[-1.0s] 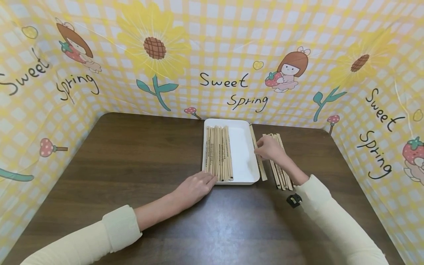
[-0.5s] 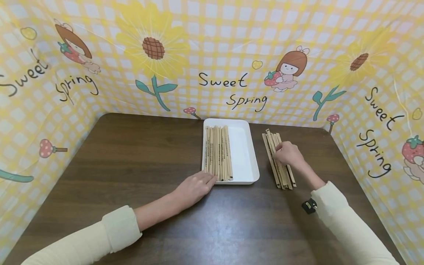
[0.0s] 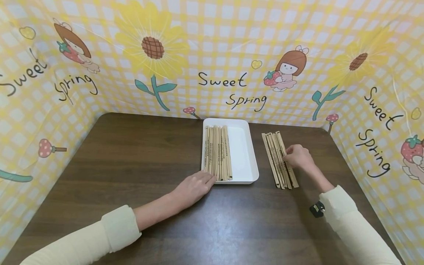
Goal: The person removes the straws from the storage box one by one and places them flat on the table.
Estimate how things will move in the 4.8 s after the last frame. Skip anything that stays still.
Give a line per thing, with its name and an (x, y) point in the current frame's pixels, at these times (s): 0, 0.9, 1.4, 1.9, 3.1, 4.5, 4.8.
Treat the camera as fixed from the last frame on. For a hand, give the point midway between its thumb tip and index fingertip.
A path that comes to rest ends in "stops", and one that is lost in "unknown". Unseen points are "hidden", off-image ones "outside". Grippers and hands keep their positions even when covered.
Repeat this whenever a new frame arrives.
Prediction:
right hand: (277, 154) (280, 156) (280, 157) (280, 154) (235, 150) (228, 161) (230, 157)

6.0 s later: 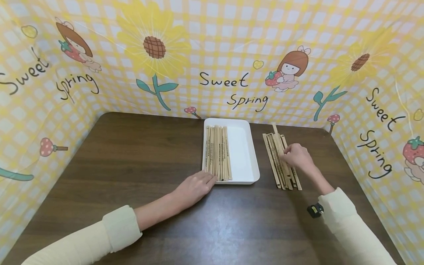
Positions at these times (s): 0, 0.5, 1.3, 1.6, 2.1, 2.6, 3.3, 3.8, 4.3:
paper-wrapped straw: (283, 153) (291, 156) (294, 160) stops
right hand: (273, 156) (284, 162) (285, 167) (288, 166) (282, 157) (262, 152) (237, 147) (226, 155) (224, 162)

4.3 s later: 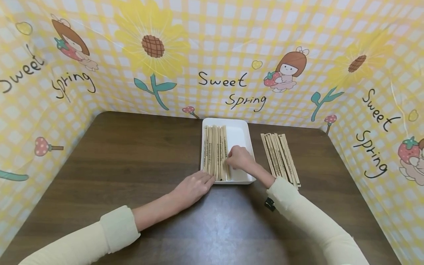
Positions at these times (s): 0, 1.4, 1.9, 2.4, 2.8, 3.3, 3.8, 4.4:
paper-wrapped straw: (227, 153) (253, 145) (271, 149) (290, 155) (295, 157) stops
right hand: (223, 162) (244, 150) (263, 155) (280, 160) (286, 162) (287, 164) (287, 164) (272, 153)

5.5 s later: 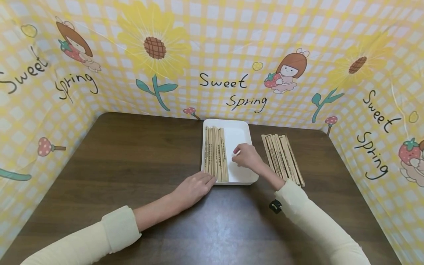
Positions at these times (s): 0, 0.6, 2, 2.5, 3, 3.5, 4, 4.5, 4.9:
paper-wrapped straw: (226, 155) (226, 154) (236, 149) (261, 149) (273, 153) (272, 159) stops
right hand: (227, 156) (220, 157) (229, 151) (253, 148) (266, 159) (264, 160) (263, 156) (242, 168) (241, 178)

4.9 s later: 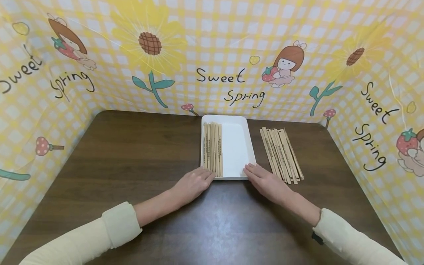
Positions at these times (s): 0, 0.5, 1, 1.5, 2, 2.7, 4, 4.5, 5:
paper-wrapped straw: hidden hidden hidden hidden hidden (216, 149) (218, 148) (218, 141) (214, 137)
left hand: (205, 175) (205, 175) (207, 171) (209, 150) (202, 147) (207, 139) (212, 139) (213, 135) (208, 124)

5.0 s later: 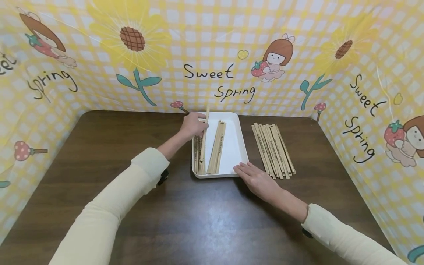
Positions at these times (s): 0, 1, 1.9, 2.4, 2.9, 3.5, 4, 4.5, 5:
paper-wrapped straw: (205, 135) (165, 150) (159, 153) stops
left hand: (198, 122) (161, 137) (158, 134) (185, 124) (205, 130) (208, 137) (205, 143) (202, 141) (201, 142)

